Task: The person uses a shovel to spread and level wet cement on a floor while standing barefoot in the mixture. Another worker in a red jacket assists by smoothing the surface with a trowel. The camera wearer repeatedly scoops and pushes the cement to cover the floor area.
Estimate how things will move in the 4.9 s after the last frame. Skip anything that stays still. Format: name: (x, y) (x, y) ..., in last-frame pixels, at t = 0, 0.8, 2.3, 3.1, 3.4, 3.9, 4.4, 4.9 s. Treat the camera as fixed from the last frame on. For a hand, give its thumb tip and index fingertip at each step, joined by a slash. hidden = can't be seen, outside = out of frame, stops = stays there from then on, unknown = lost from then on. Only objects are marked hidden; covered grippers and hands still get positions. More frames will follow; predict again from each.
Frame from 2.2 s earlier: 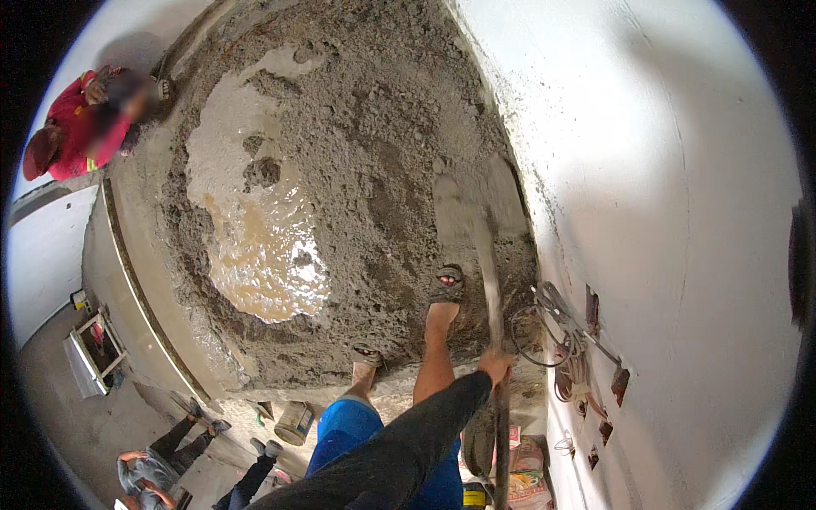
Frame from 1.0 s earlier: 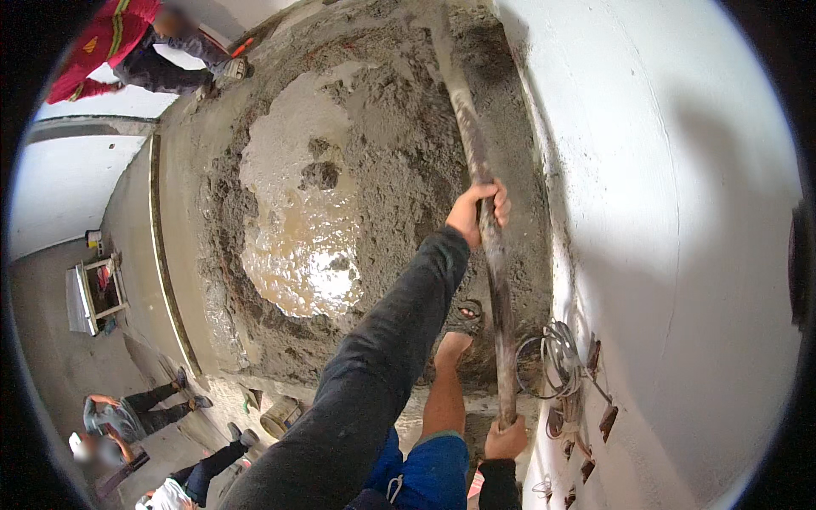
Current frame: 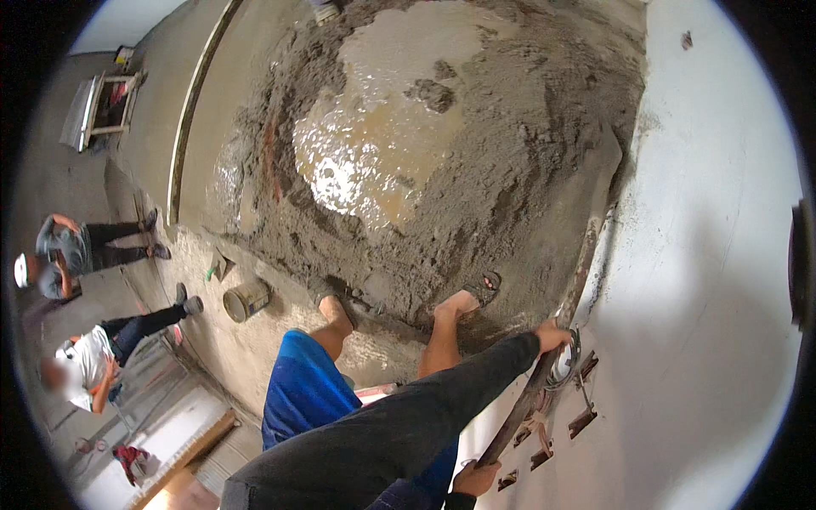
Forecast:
long wooden-handled shovel: (576, 287) (421, 275) (337, 303) (318, 276) (318, 259) (326, 253) (331, 249) (289, 262)
left hand: (574, 341)/(566, 334) (440, 283)/(442, 287) (357, 305)/(352, 315) (329, 275)/(331, 281) (331, 259)/(332, 264) (346, 255)/(338, 260) (346, 252)/(346, 254) (305, 265)/(306, 268)
right hand: (475, 461)/(494, 461) outside (483, 422)/(498, 410) (437, 379)/(448, 372) (432, 369)/(443, 365) (447, 392)/(463, 386) (477, 392)/(489, 385) (388, 372)/(404, 367)

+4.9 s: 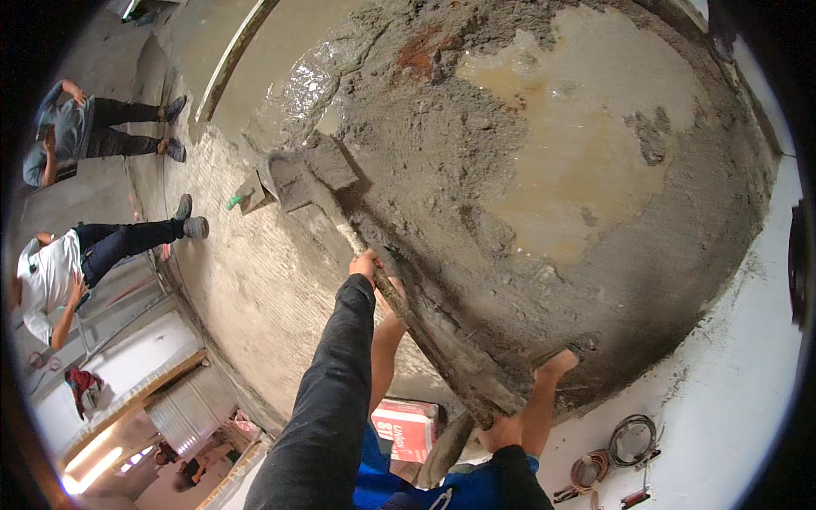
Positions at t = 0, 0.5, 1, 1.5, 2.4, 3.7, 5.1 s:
long wooden-handled shovel: (357, 245) (364, 194) (394, 175) (412, 186) (359, 159) (453, 118) (473, 99)
left hand: (373, 252)/(370, 253) (380, 201)/(371, 204) (410, 193)/(395, 189) (435, 237)/(418, 229) (370, 171)/(360, 172) (479, 157)/(461, 144) (468, 146)/(455, 125)
right hand: (478, 430)/(492, 423) (407, 411)/(421, 405) (396, 422)/(403, 418) (415, 452)/(419, 450) (405, 382)/(414, 387) (430, 409)/(433, 412) (396, 361)/(400, 371)

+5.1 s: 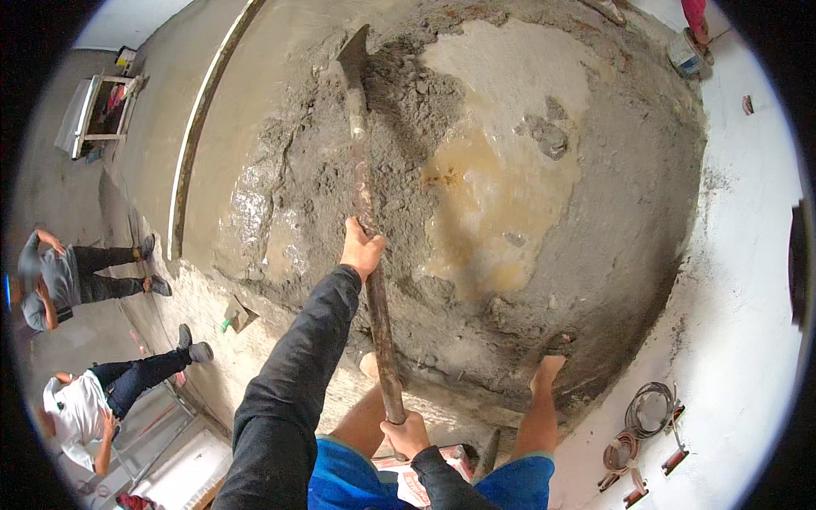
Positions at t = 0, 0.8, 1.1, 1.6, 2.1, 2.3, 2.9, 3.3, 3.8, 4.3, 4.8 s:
long wooden-handled shovel: (365, 198) (367, 237) (378, 234) (327, 113) (354, 80) (351, 83) (374, 55) (397, 65) (409, 88) (353, 137) (381, 127)
left hand: (377, 236)/(362, 223) (415, 305)/(401, 284) (416, 282)/(411, 278) (341, 131)/(340, 142) (363, 93)/(357, 97) (353, 107)/(348, 107) (380, 67)/(372, 72) (399, 80)/(390, 76) (408, 129)/(400, 115) (361, 156)/(353, 157) (394, 164)/(381, 159)
right hand: (382, 423)/(389, 430) (468, 469)/(477, 467) (464, 469)/(473, 462) (352, 311)/(368, 319) (287, 241)/(302, 247) (270, 265)/(283, 270) (298, 197)/(310, 206) (285, 217)/(291, 226) (316, 329)/(322, 337) (359, 337)/(374, 338) (348, 366)/(357, 369)

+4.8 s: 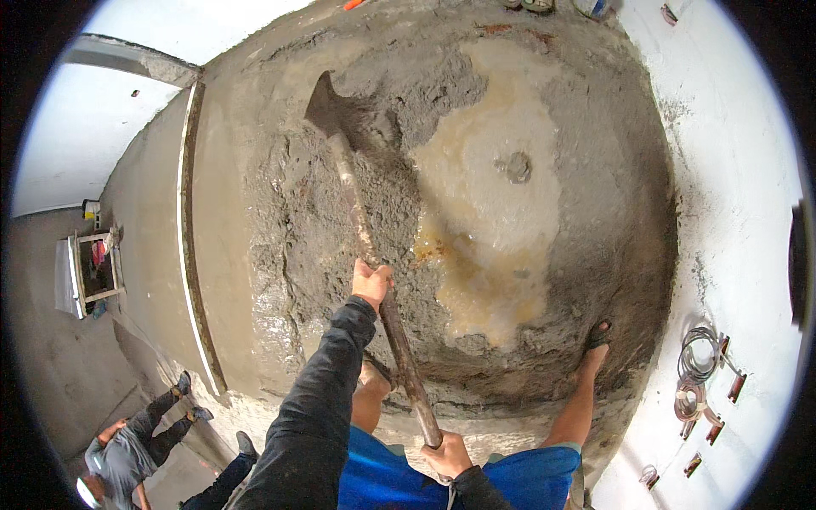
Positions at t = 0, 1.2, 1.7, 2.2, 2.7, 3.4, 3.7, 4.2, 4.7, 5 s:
long wooden-handled shovel: (365, 240) (428, 166) (452, 192) (618, 286) (627, 384) (572, 253) (505, 172) (545, 247) (623, 327) (633, 265)
left hand: (391, 266)/(378, 263) (433, 183)/(417, 179) (497, 250)/(488, 237) (645, 310)/(643, 313) (632, 393)/(627, 397) (583, 257)/(577, 261) (496, 174)/(475, 173) (564, 267)/(562, 273) (644, 350)/(640, 352) (635, 270)/(633, 281)
right hand: (424, 446)/(433, 445) (406, 363)/(414, 374) (473, 437)/(481, 429) outside/(613, 508) (602, 445)/(613, 433) (593, 473)/(601, 472) (590, 421)/(590, 417) (598, 470)/(607, 466) outside (630, 468)/(633, 471)

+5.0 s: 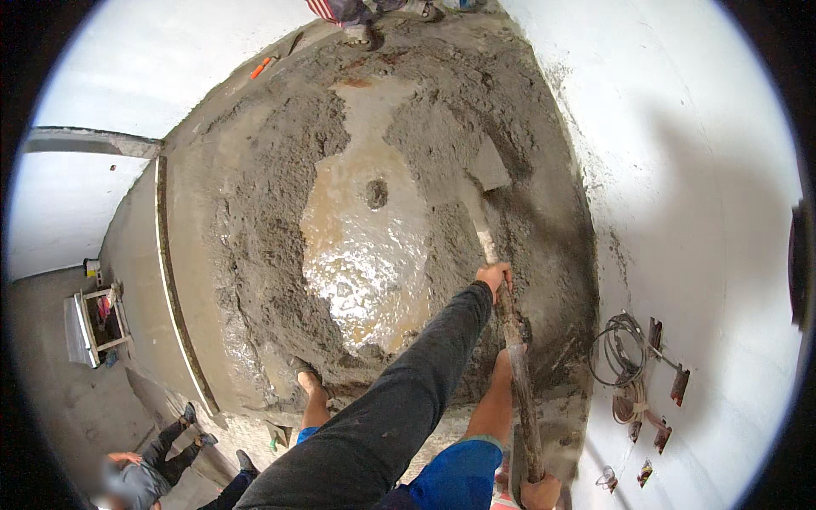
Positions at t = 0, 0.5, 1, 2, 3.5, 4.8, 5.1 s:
long wooden-handled shovel: (492, 261) (466, 232) (455, 202) (480, 151) (469, 70) (356, 116) (363, 173)
left hand: (508, 265)/(506, 276) (486, 236)/(485, 245) (466, 203)/(464, 208) (491, 153)/(486, 154) (487, 77)/(466, 85) (384, 119)/(380, 121) (413, 181)/(411, 180)
right hand: (526, 476)/(539, 479) (519, 466)/(539, 467) (505, 453)/(524, 452) (532, 357)/(546, 349) (607, 202)/(611, 198) (511, 235)/(522, 209) (542, 498)/(569, 478)

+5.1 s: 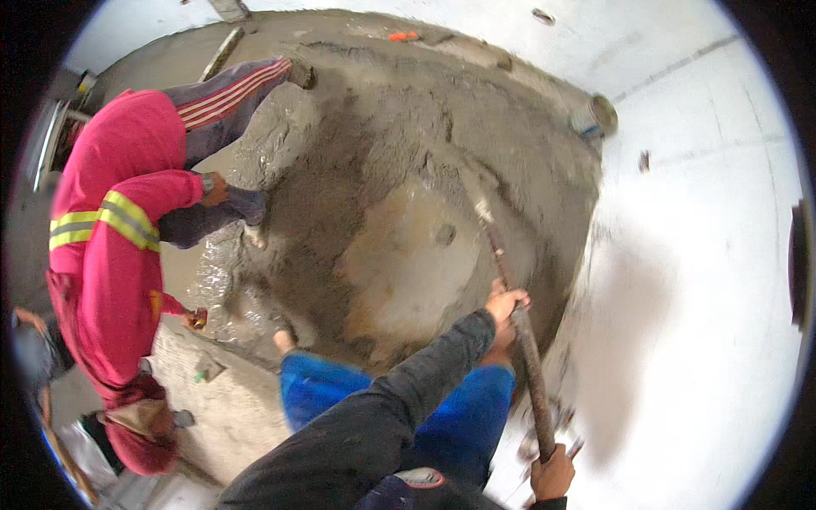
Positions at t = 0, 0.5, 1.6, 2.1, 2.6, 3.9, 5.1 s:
long wooden-handled shovel: (502, 268) (589, 361) (593, 424) outside (394, 506) (388, 477) (412, 431)
left hand: (525, 293)/(518, 285) (556, 375)/(551, 353) outside/(372, 509) (336, 507)/(341, 496) (406, 501)/(399, 505) (388, 488)/(383, 491) (413, 439)/(408, 432)
right hand: (539, 463)/(552, 454) (534, 509)/(539, 501) (599, 456)/(590, 456) outside outside outside (341, 507)/(344, 506)

